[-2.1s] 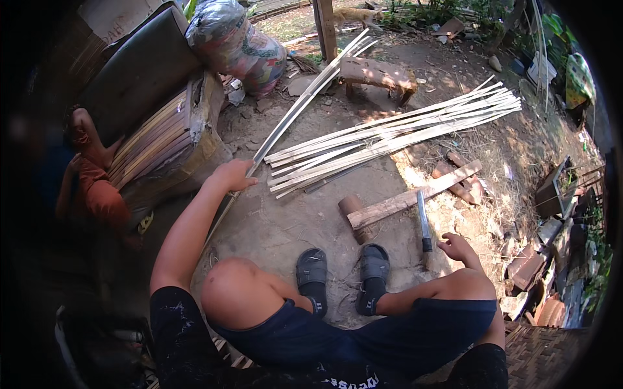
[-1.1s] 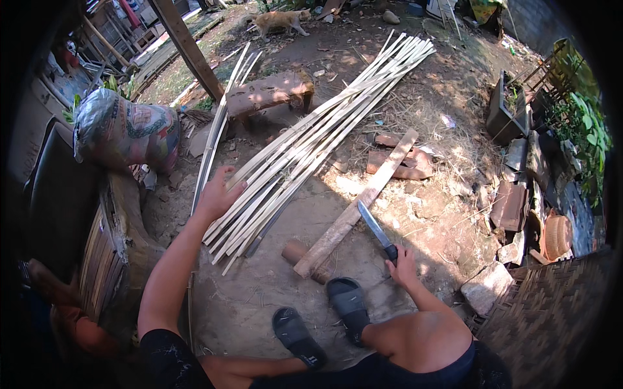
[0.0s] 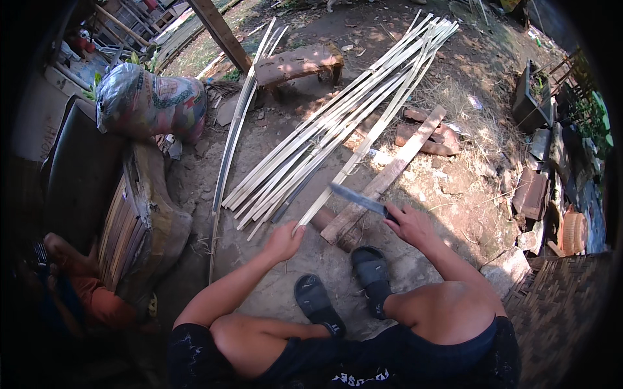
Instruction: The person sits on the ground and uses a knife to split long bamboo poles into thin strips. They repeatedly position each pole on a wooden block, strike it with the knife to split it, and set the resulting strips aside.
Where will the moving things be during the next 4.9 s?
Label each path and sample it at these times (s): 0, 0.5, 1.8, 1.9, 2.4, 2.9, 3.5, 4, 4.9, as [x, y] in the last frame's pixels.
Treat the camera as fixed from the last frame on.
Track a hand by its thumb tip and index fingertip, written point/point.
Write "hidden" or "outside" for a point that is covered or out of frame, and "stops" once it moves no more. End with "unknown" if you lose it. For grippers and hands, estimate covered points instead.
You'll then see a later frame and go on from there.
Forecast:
knife with dark handle: [368, 203] [405, 175] [347, 237] [349, 236] [333, 244] [335, 236] [322, 259] [366, 235] [380, 215]
long pale bamboo strip: [349, 167] [348, 156] [392, 170] [390, 169] [384, 171] stops
left hand: [303, 229]/[299, 230] [296, 222]/[289, 222] [385, 182]/[383, 184] [384, 182]/[382, 183] [385, 178]/[385, 180] [386, 177]/[386, 181] [387, 177]/[385, 180] [351, 193]/[351, 194] [315, 259]/[311, 258]
right hand: [392, 216]/[396, 201] [408, 196]/[413, 187] [379, 270]/[373, 267] [379, 266]/[375, 263] [368, 265]/[367, 265] [367, 259]/[366, 260] [359, 273]/[359, 274] [366, 254]/[368, 255] [390, 242]/[394, 225]

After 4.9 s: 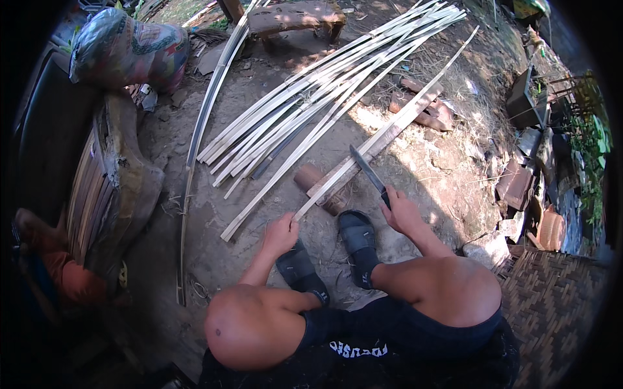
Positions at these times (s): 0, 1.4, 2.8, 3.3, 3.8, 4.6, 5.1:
knife with dark handle: [373, 178] [390, 167] [339, 201] [367, 177] [438, 153] [366, 180] [354, 187]
long pale bamboo strip: [385, 136] [389, 136] [376, 148] [343, 174] [327, 193] [337, 179] [328, 186]
left hand: [300, 221]/[294, 219] [286, 227]/[288, 236] [274, 244]/[274, 256] [261, 245]/[261, 255] [266, 243]/[264, 245] [264, 245]/[264, 262] [255, 252]/[251, 264]
right hand: [382, 207]/[386, 190] [392, 193]/[395, 181] [370, 209]/[371, 195] [385, 194]/[387, 181] [434, 165]/[436, 163] [380, 203]/[383, 190] [381, 197]/[382, 185]

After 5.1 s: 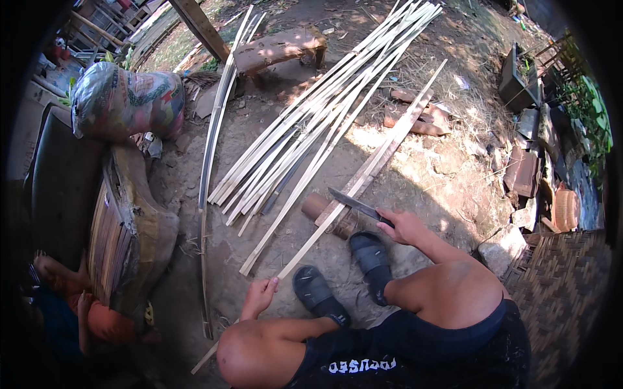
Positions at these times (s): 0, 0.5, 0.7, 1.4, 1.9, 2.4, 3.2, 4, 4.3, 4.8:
knife with dark handle: [362, 208] [350, 218] [394, 177] [411, 166] [423, 168] [378, 190] [389, 182] [382, 192] [429, 163] [390, 184]
long pale bamboo strip: [336, 212] [337, 206] [333, 215] [320, 228] [310, 234] [308, 240] [313, 240] [310, 248] [299, 241] [312, 246]
left hand: [274, 281]/[272, 293] [287, 265]/[285, 275] [277, 281]/[276, 290] [265, 290]/[265, 294] [295, 256]/[293, 260] [287, 258]/[290, 277] [286, 267]/[288, 280] [299, 259]/[300, 265] [295, 252]/[294, 265] [297, 257]/[293, 279]
right hand: [389, 214]/[389, 202] [380, 224]/[380, 209] [401, 199]/[402, 187] [415, 185]/[418, 179] [426, 186]/[430, 179] [386, 216]/[388, 203] [393, 208]/[394, 195] [403, 202]/[405, 192] [429, 178]/[431, 172] [397, 210]/[399, 199]

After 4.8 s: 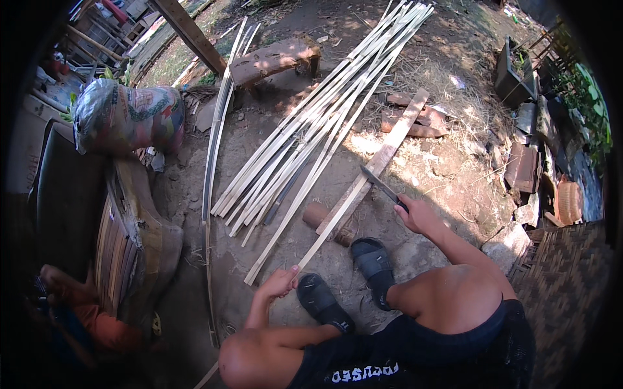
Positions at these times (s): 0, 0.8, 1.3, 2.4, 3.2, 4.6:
knife with dark handle: [386, 190] [395, 187] [396, 186] [393, 201] [334, 262] [350, 198]
long pale bamboo strip: [310, 255] [237, 267] [245, 275] [221, 331] stops
long pale bamboo strip: [324, 152] [324, 152] [324, 152] [332, 119] [396, 122] [394, 150]
left hand: [297, 266]/[294, 288] [257, 250]/[250, 248] [254, 275]/[252, 272] [229, 251]/[221, 244] [323, 188]/[323, 196] [389, 160]/[385, 163]
right hand: [394, 215]/[395, 204] [404, 205]/[406, 193] [405, 205]/[407, 193] [397, 220]/[401, 209] [365, 268]/[360, 253] [368, 248]/[364, 250]

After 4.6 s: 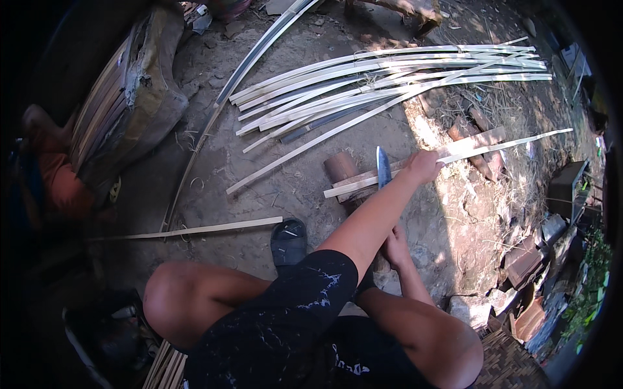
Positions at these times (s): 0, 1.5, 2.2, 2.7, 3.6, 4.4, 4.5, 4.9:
knife with dark handle: [384, 173] [409, 203] [352, 196] [461, 192] [416, 186] [390, 186] [409, 179] [448, 179]
long pale bamboo strip: [450, 159] [441, 156] [434, 158] [416, 168] [398, 168] [418, 162] [414, 164] [389, 175]
left hand: [438, 163]/[432, 162] [326, 157]/[323, 148] [291, 199]/[285, 209] [255, 208]/[250, 218] [285, 166]/[291, 161] [281, 217]/[275, 224] [277, 220]/[271, 228] [251, 224]/[246, 235]
right hand: [370, 233]/[364, 232] [399, 227]/[407, 218] [384, 224]/[392, 209] [447, 203]/[451, 199] [415, 211]/[422, 200] [394, 220]/[401, 206] [404, 210]/[411, 197] [436, 202]/[441, 198]

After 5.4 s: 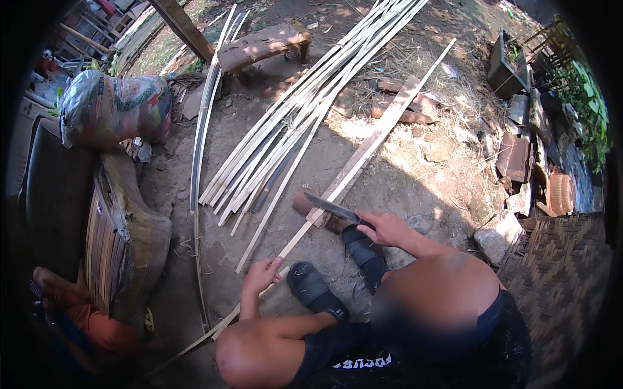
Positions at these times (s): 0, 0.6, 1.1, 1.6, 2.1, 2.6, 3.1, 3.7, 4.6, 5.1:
knife with dark handle: [339, 211] [381, 170] [347, 197] [362, 178] [335, 216] [340, 209] [374, 172] [340, 209] [411, 153] [365, 178]
long pale bamboo strip: [343, 187] [333, 191] [326, 199] [326, 202] [325, 202] [316, 213] [313, 216] [309, 222] [309, 225] [301, 234]
left hand: [274, 262]/[275, 274] [264, 271]/[264, 285] [269, 272]/[269, 288] [272, 272]/[272, 291] [285, 262]/[280, 266] [275, 262]/[277, 279] [266, 274]/[266, 287] [271, 267]/[274, 280] [284, 259]/[283, 260] [282, 257]/[285, 272]
right hand: [368, 220]/[367, 206] [384, 195]/[385, 182] [378, 197]/[379, 185] [379, 192]/[380, 179] [368, 220]/[367, 207] [372, 214]/[371, 201] [386, 196]/[386, 183] [374, 208]/[372, 194] [411, 171]/[415, 162] [373, 206]/[373, 194]

